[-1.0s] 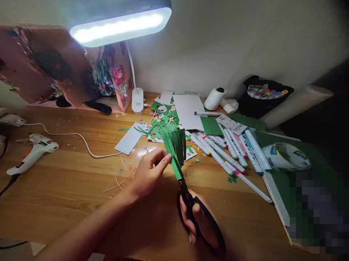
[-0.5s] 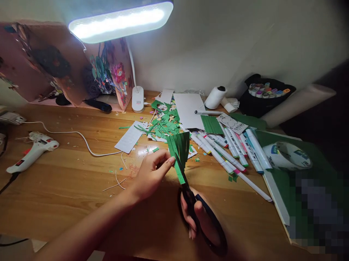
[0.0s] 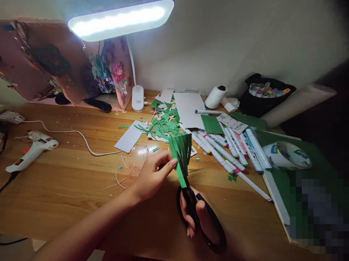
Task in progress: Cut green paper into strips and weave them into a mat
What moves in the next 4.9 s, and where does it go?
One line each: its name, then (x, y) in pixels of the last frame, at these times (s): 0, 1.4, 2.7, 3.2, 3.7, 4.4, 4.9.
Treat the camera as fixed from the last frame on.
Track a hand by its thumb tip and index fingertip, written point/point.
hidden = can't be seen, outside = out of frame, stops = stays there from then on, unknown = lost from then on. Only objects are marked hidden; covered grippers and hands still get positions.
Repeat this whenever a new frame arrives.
black scissors: (189, 196) (189, 194) hidden hidden (195, 192) (193, 195) (193, 195)
green paper cut into a fringe of strips: (181, 155) (183, 164) (186, 172) (185, 171) (167, 157) (184, 175) (186, 179)
left hand: (178, 159)/(171, 171) (178, 160)/(172, 169) (174, 159)/(173, 169) (173, 158)/(172, 168) (152, 140)/(152, 151) (172, 158)/(171, 167) (176, 160)/(173, 170)
right hand: (206, 203)/(184, 210) (194, 203)/(184, 212) unknown

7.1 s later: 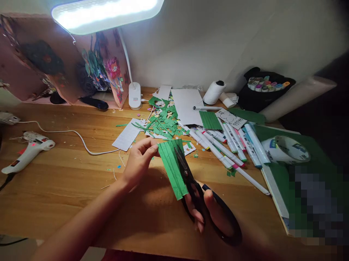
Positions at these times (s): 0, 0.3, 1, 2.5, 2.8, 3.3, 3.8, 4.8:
black scissors: hidden hidden hidden (217, 155) (218, 157) (231, 150) (236, 138) (239, 141)
green paper cut into a fringe of strips: (174, 167) (173, 177) (183, 165) (188, 177) (182, 176) (180, 182) (179, 191) (177, 198)
left hand: (159, 145)/(155, 155) (160, 150)/(155, 160) (183, 163)/(173, 147) (185, 161)/(180, 162) (185, 160)/(179, 165) (184, 163)/(177, 157) (175, 169)/(176, 168) (179, 174)/(182, 177)

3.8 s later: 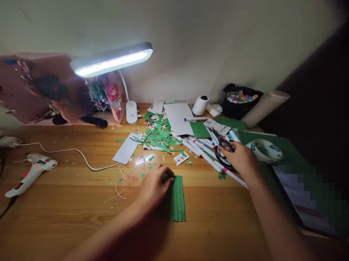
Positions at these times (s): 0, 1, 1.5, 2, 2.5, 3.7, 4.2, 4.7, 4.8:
roll of clear tape with printed core: (266, 151) (259, 148) (253, 145) (254, 147) (269, 127) (176, 172) (181, 174) (180, 169) (180, 169)
left hand: (171, 177)/(172, 176) (175, 182)/(178, 184) (175, 182)/(179, 185) (175, 184)/(179, 187) (176, 185)/(180, 187) (181, 185)/(182, 190) (181, 181)/(180, 186) (171, 168)/(176, 171) (168, 166)/(170, 173)
right hand: (219, 147)/(223, 147) (254, 153)/(253, 146) (252, 150)/(248, 147) (253, 150)/(255, 152) (274, 136)/(269, 138) (183, 173)/(183, 172) (189, 169)/(191, 173) (233, 161)/(234, 165) (237, 162)/(237, 164)

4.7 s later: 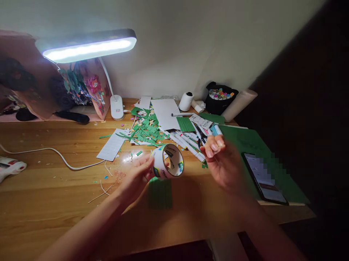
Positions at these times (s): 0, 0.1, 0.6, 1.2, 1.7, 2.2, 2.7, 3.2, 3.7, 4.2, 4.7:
roll of clear tape with printed core: (168, 162) (168, 161) (172, 165) (201, 185) (272, 127) (234, 132) stops
small piece of clear tape: hidden hidden hidden hidden hidden hidden (154, 157) (161, 164) (162, 162) (160, 164) (159, 164)
left hand: (159, 160)/(164, 163) (157, 158)/(159, 165) (165, 164)/(172, 162) (207, 197)/(214, 185) (192, 185)/(193, 171) (161, 174)/(163, 166) (161, 166)/(162, 163) (165, 167)/(161, 171) (159, 161)/(156, 165) (159, 163)/(156, 166) (154, 162)/(154, 166)
right hand: (213, 148)/(215, 153) (216, 149)/(217, 151) (211, 163)/(214, 147) (224, 172)/(252, 157) (290, 124)/(337, 93) (245, 124)/(257, 114) (203, 144)/(203, 135) (166, 176)/(159, 163) (165, 166)/(169, 163) (164, 163)/(165, 165) (164, 164)/(164, 165)

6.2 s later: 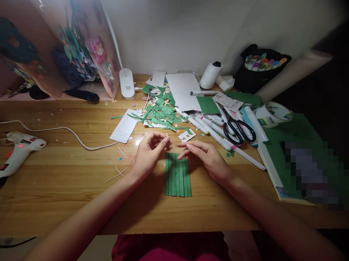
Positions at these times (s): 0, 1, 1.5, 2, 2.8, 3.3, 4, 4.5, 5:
black scissors: (233, 125) (231, 125) (211, 142) (183, 166) (184, 174) (185, 174) (184, 174) (181, 175) (204, 152)
small piece of clear tape: (173, 144) (164, 132) (162, 133) (159, 132) (161, 136) (162, 137) (161, 136) (160, 135) (155, 129)
left hand: (172, 139)/(168, 139) (168, 139)/(160, 129) (165, 139)/(158, 129) (161, 135)/(152, 125) (167, 143)/(156, 130) (168, 145)/(158, 132) (167, 144)/(158, 130) (166, 141)/(158, 130) (156, 129)/(153, 125)
right hand: (186, 145)/(176, 146) (236, 134)/(238, 127) (212, 144)/(203, 157) (199, 169)/(177, 180) (195, 180)/(182, 188) (198, 180)/(186, 189) (195, 180)/(186, 188) (189, 182)/(182, 188) (201, 154)/(199, 158)

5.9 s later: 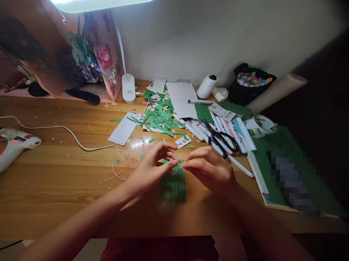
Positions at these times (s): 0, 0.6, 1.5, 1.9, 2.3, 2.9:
small piece of clear tape: (179, 163) (178, 160) (178, 160) (180, 157) (183, 156) (181, 151)
left hand: (181, 160)/(177, 151) (180, 162)/(179, 154) (179, 164)/(179, 154) (177, 157)/(177, 152) (180, 157)/(190, 163) (177, 152)/(188, 153)
right hand: (187, 165)/(184, 166) (194, 150)/(197, 149) (191, 147)/(187, 142) (187, 154)/(189, 152) (189, 156)/(189, 156) (188, 161)/(181, 152)

